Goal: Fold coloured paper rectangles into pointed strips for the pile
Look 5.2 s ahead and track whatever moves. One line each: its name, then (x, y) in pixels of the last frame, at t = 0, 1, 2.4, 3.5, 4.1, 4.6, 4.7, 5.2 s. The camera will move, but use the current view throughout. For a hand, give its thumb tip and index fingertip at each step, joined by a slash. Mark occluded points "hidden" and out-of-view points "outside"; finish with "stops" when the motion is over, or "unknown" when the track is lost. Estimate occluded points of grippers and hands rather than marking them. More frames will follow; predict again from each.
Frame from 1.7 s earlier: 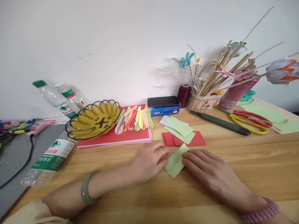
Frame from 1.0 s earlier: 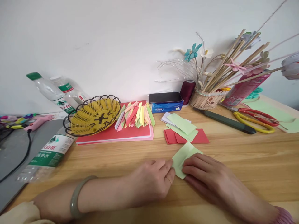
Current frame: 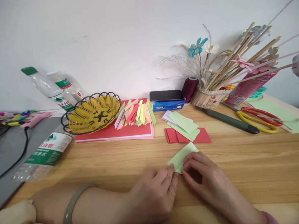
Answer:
light green paper rectangle: (182, 159) (182, 159) (186, 186) (184, 188) (185, 188) (182, 189) stops
left hand: (174, 188)/(178, 173) (176, 184)/(177, 173) (173, 167)/(173, 166) (174, 169)/(166, 175) (176, 170)/(170, 174) (175, 173)/(172, 173) (175, 173)/(171, 173) (175, 175)/(173, 171)
right hand: (186, 167)/(186, 176) (187, 169)/(188, 170) (186, 159)/(186, 163) (190, 175)/(179, 170) (188, 174)/(180, 172) (188, 168)/(179, 166) (188, 166)/(178, 165) (186, 169)/(177, 166)

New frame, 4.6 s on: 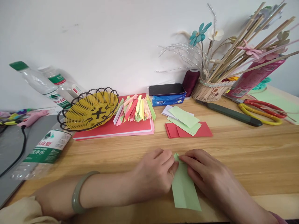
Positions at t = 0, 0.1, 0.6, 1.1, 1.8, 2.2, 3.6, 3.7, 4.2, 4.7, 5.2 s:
light green paper rectangle: (184, 183) (184, 183) (184, 183) (184, 183) (183, 184) (184, 159) (179, 155) (179, 155) (179, 155) (191, 163) (188, 177)
left hand: (177, 168)/(173, 168) (177, 168)/(172, 168) (176, 169)/(174, 165) (176, 169)/(173, 166) (177, 166)/(173, 167) (176, 165)/(177, 163) (172, 179)/(173, 175) (172, 179)/(172, 176) (173, 180)/(171, 178) (172, 167)/(171, 163) (178, 164)/(172, 160)
right hand: (189, 162)/(180, 161) (189, 161)/(179, 160) (187, 164)/(178, 160) (193, 167)/(179, 161) (201, 188)/(186, 177) (191, 181)/(185, 180) (184, 163)/(186, 171) (184, 163)/(185, 170) (186, 162)/(187, 169) (202, 195)/(184, 177) (193, 162)/(192, 163)

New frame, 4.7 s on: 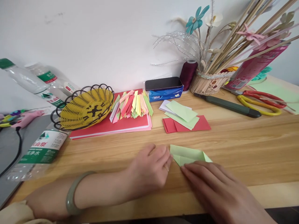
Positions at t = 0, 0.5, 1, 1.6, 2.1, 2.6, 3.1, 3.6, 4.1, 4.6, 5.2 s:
light green paper rectangle: (188, 157) (185, 171) (183, 174) (183, 174) stops
left hand: (170, 162)/(169, 157) (175, 158)/(170, 155) (174, 156)/(168, 160) (174, 156)/(168, 159) (173, 156)/(165, 161) (172, 157)/(166, 161) (173, 157)/(165, 161) (173, 159)/(166, 163) (174, 161)/(167, 161) (173, 162)/(173, 158) (171, 158)/(177, 160)
right hand: (200, 187)/(182, 171) (190, 155)/(189, 156) (188, 158)/(179, 158) (189, 165)/(178, 159) (191, 168)/(177, 160) (190, 165)/(178, 163) (192, 167)/(177, 160) (191, 168)/(178, 162) (183, 156)/(174, 155) (188, 163)/(176, 156) (197, 162)/(183, 157)

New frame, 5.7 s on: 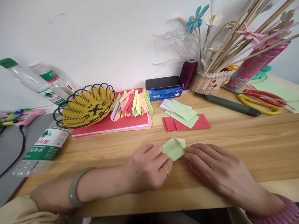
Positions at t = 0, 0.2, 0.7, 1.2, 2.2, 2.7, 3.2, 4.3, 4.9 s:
light green paper rectangle: (171, 150) (172, 147) (171, 144) (171, 142) (172, 140) (173, 140) (173, 140) (174, 142) (172, 143)
left hand: (170, 162)/(170, 162) (166, 154)/(164, 159) (162, 148)/(163, 153) (161, 144)/(163, 149) (162, 140)/(163, 145) (164, 140)/(163, 146) (164, 140)/(163, 146) (167, 149)/(174, 146) (166, 157)/(165, 156)
right hand: (192, 162)/(187, 160) (192, 157)/(184, 150) (189, 149)/(185, 153) (186, 144)/(187, 151) (184, 144)/(185, 148) unknown

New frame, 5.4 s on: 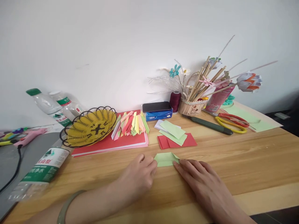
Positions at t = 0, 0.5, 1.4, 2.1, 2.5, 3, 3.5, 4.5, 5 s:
light green paper rectangle: (166, 160) (174, 166) (177, 173) (174, 168) (174, 168) (173, 167) (173, 165) (173, 166) (170, 165)
left hand: (153, 171)/(152, 174) (164, 169)/(162, 158) (168, 177)/(167, 179) (164, 172)/(164, 173) (164, 173)/(167, 171) (165, 170)/(165, 172) (165, 169)/(165, 170) (164, 167)/(163, 170) (163, 167)/(163, 169)

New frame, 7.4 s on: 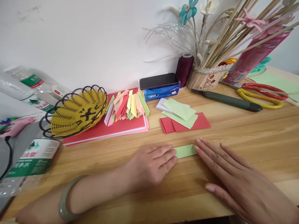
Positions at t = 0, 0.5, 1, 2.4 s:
light green paper rectangle: (182, 151) (181, 152) (175, 157) (175, 158)
left hand: (169, 165)/(176, 159) (169, 164)/(175, 159) (176, 166)/(180, 162) (175, 168)/(177, 150)
right hand: (201, 183)/(193, 150) (202, 180)/(190, 155) (193, 175)/(180, 153) (192, 178)/(180, 157)

